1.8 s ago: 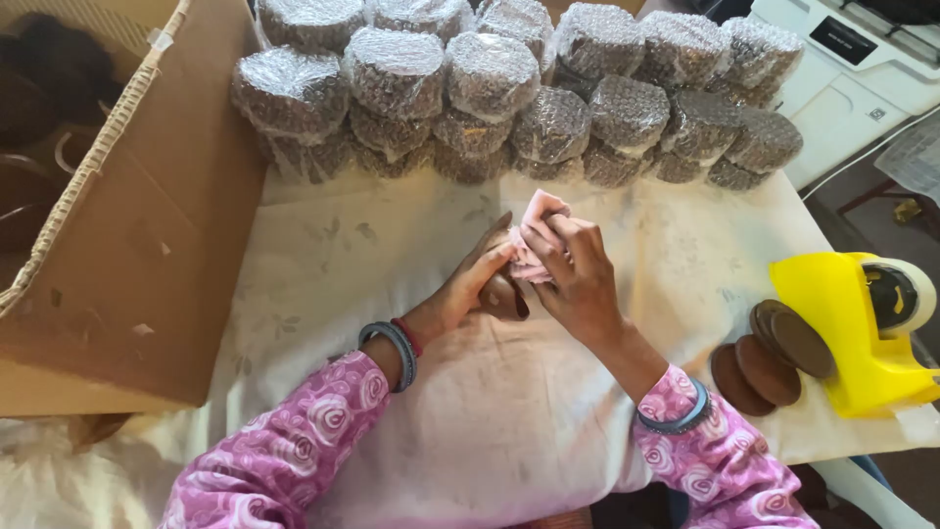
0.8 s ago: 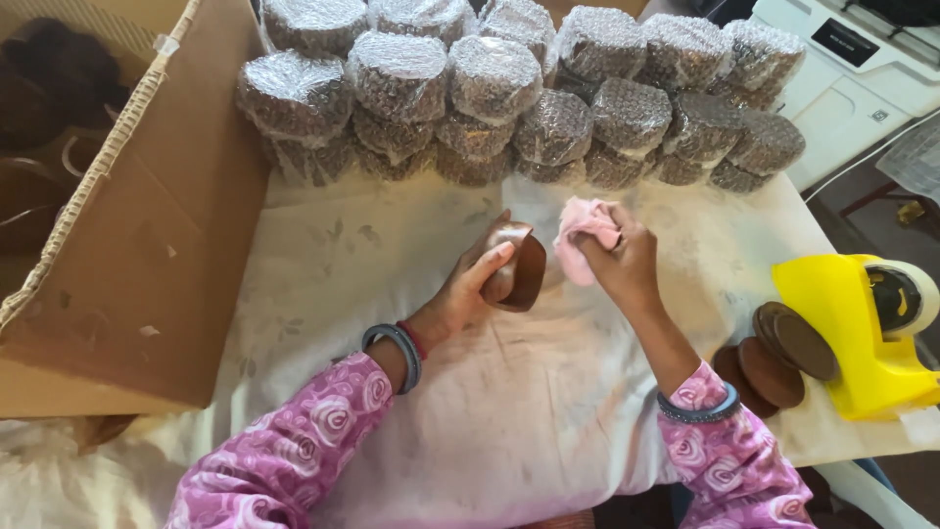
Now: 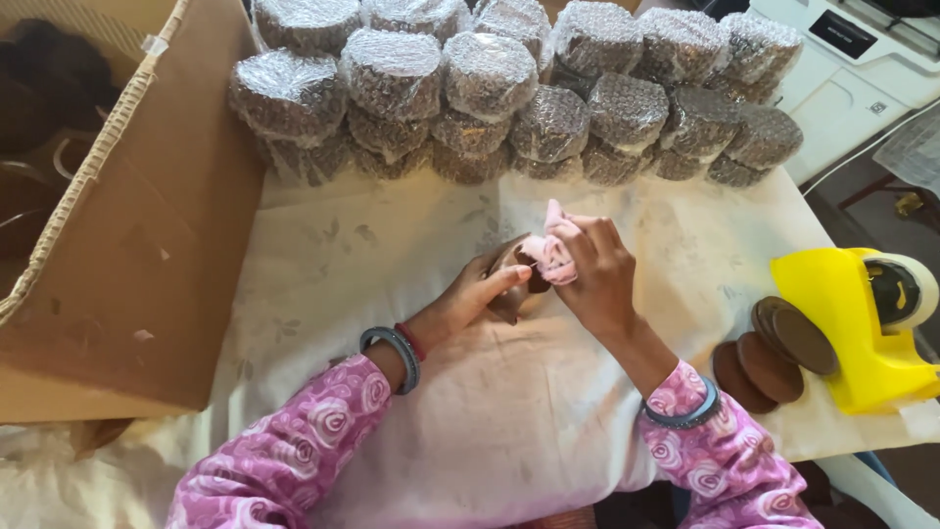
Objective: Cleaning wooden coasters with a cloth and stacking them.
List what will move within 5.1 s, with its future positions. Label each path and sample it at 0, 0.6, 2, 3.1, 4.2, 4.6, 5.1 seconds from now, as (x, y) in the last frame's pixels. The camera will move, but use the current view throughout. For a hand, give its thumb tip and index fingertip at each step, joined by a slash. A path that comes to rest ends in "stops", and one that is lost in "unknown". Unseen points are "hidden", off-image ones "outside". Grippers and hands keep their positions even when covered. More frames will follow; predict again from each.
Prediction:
brown wooden coaster holder: (515, 279) (502, 257) (508, 267) (502, 265) (519, 282) (503, 261) (509, 263)
pink cloth: (554, 250) (553, 240) (527, 289) (537, 247) (555, 252) (542, 273) (520, 305)
left hand: (523, 268)/(536, 239) (486, 231)/(517, 226) (503, 246)/(528, 230) (499, 232)/(526, 225) (512, 254)/(539, 243) (500, 237)/(521, 229) (514, 255)/(514, 217)
right hand: (546, 260)/(554, 228) (545, 262)/(562, 240) (529, 307)/(512, 260) (540, 282)/(525, 256) (553, 263)/(558, 242) (543, 283)/(535, 243) (530, 315)/(510, 284)

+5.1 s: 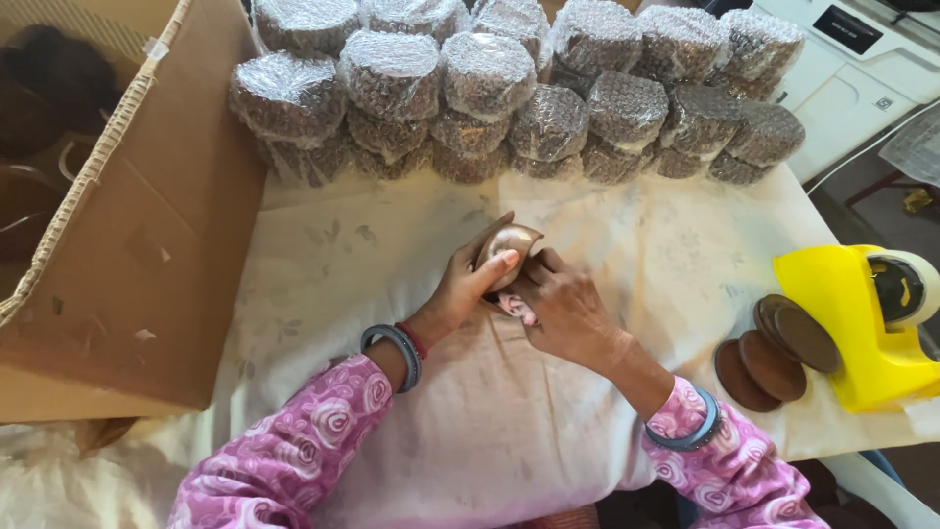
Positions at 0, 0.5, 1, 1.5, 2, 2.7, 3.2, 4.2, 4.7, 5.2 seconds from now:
brown wooden coaster holder: (507, 262) (499, 249) (499, 251) (504, 255) (500, 241) (503, 258) (504, 261) (511, 262) (538, 258) (514, 236)
pink cloth: (519, 304) (535, 290) (550, 267) (525, 286) (566, 243) (545, 267) (521, 279) (562, 261) (565, 247) (559, 265)
left hand: (511, 254)/(511, 215) (499, 241)/(505, 210) (473, 224)/(507, 225) (515, 262)/(503, 211) (488, 240)/(507, 220) (501, 251)/(512, 216) (505, 244)/(521, 221) (477, 223)/(494, 206) (528, 248)/(536, 267) (502, 232)/(516, 236)
right hand: (528, 313)/(507, 282) (558, 297)/(547, 281) (541, 266)/(539, 241) (529, 285)/(512, 265) (561, 255)/(560, 227) (535, 275)/(545, 257) (520, 301)/(505, 256) (534, 270)/(536, 232) (573, 253)/(577, 225) (552, 280)/(561, 262)

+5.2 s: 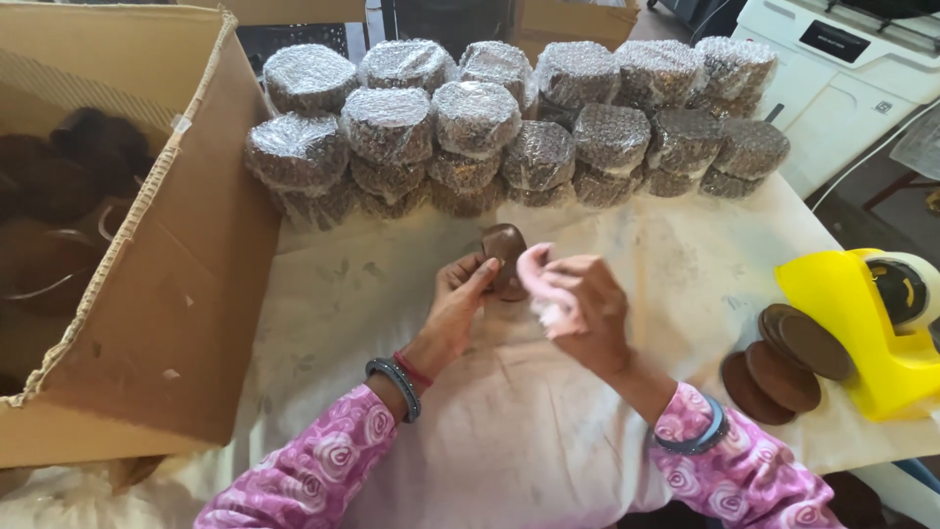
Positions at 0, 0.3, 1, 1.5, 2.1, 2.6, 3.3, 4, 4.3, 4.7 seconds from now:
brown wooden coaster holder: (505, 263) (512, 268) (508, 270) (522, 275) (515, 273) (514, 279) (509, 280) (502, 269) (503, 260) (492, 271)
pink cloth: (545, 288) (523, 270) (513, 276) (545, 270) (528, 270) (523, 275) (516, 272) (518, 253) (519, 248) (504, 247)
left hand: (493, 261)/(508, 263) (506, 274)/(518, 282) (488, 264)/(503, 268) (517, 290)/(528, 291) (520, 323)/(504, 317) (520, 326)/(524, 315) (514, 321)/(515, 315) (518, 298)/(504, 286) (514, 296)/(507, 298) (511, 308)/(503, 301)
right hand: (542, 303)/(545, 284) (528, 308)/(514, 265) (518, 319)/(498, 281) (553, 276)/(538, 245) (536, 294)/(518, 266) (524, 305)/(505, 273) (519, 307)/(498, 274) (516, 264)/(503, 234) (518, 234)/(507, 212) (493, 273)/(490, 232)

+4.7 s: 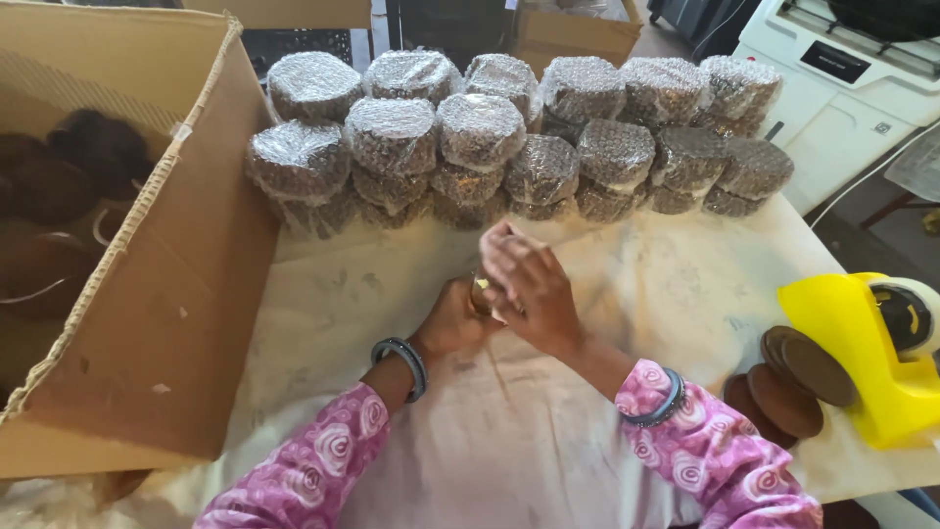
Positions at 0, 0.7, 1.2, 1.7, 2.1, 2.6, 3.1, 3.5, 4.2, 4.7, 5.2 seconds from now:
brown wooden coaster holder: (489, 285) (499, 276) (485, 267) (481, 270) (478, 265) (502, 292) (497, 298) (507, 298) (505, 309) (524, 296) (509, 282)
pink cloth: (501, 262) (539, 281) (548, 292) (516, 274) (492, 290) (540, 279) (507, 281) (541, 284) (515, 280) (546, 284) (515, 295)
left hand: (507, 323)/(499, 315) (507, 313)/(503, 270) (482, 282)/(479, 259) (482, 286)/(486, 246) (471, 273)/(471, 266) (502, 329)/(495, 324) (510, 332)/(504, 315) (506, 347)/(511, 313) (502, 332)/(505, 324) (501, 330)/(503, 327) (516, 331)/(528, 303)
right hand: (489, 288)/(488, 246) (540, 250)/(540, 243) (549, 290)/(537, 271) (521, 277)/(514, 239) (496, 311)/(477, 277) (548, 260)/(530, 253) (506, 300)/(489, 266) (543, 263)/(526, 258) (507, 310)/(498, 272) (545, 260)/(533, 270) (504, 298)/(516, 240)

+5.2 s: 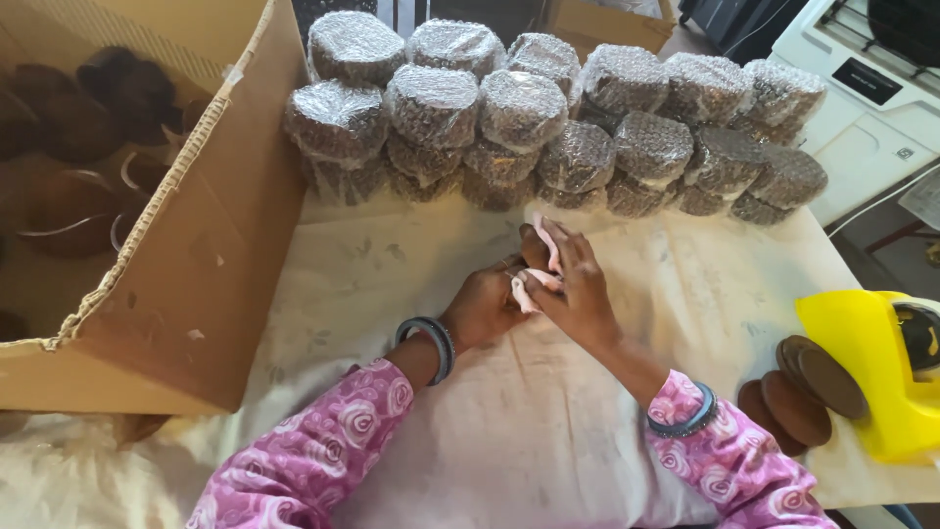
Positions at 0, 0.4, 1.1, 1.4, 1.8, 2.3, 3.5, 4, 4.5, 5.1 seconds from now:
brown wooden coaster holder: (535, 260) (527, 258) (535, 255) (516, 274) (540, 276) stops
pink cloth: (539, 273) (536, 285) (554, 267) (537, 292) (567, 293) (554, 287) (563, 282) (560, 307) (607, 287) (565, 304)
left hand: (537, 309)/(553, 282) (531, 302)/(532, 270) (521, 303)/(532, 290) (520, 256)/(526, 264) (533, 285)/(537, 303) (544, 321)/(539, 306) (535, 319)/(531, 314) (537, 315)/(542, 305) (534, 318)/(535, 302) (530, 320)/(538, 303)
right hand: (527, 276)/(545, 219) (502, 300)/(556, 224) (535, 266)/(552, 219) (520, 295)/(529, 244) (562, 244)/(541, 247) (529, 289)/(532, 271) (563, 296)/(547, 265) (559, 293)/(553, 277) (633, 252)/(620, 240) (564, 289)/(556, 281)

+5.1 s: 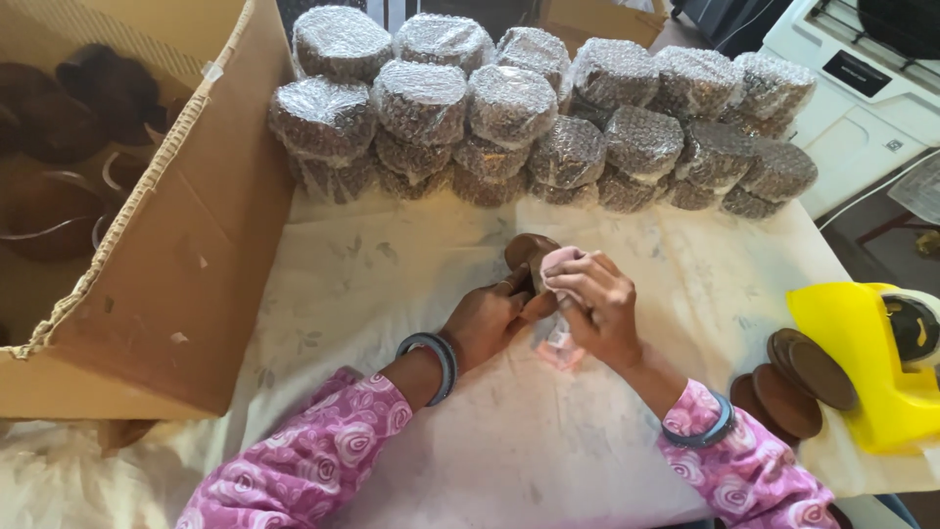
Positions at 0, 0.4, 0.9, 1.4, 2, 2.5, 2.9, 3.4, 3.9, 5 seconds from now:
brown wooden coaster holder: (533, 273) (539, 274) (524, 272) (529, 270) (532, 274) (543, 277) (549, 292) (544, 291) (558, 296) (543, 283)
pink cloth: (561, 304) (567, 301) (554, 299) (537, 306) (558, 295) (559, 329) (621, 270) (568, 326) (608, 355) (613, 362)
left hand: (526, 320)/(534, 302) (528, 317)/(530, 302) (534, 325)/(544, 302) (525, 329)/(529, 308) (530, 327)/(553, 300) (515, 316)/(524, 302) (528, 330)/(547, 292) (536, 337)/(535, 264) (543, 342)/(529, 300) (541, 326)/(519, 290)
right hand: (560, 289)/(552, 281) (565, 262)/(562, 241) (554, 280)/(552, 245) (535, 321)/(521, 305) (561, 261)/(545, 240) (571, 266)/(571, 267) (662, 228)/(651, 217) (554, 318)/(549, 303) (590, 333)/(576, 317) (596, 324)/(575, 302)

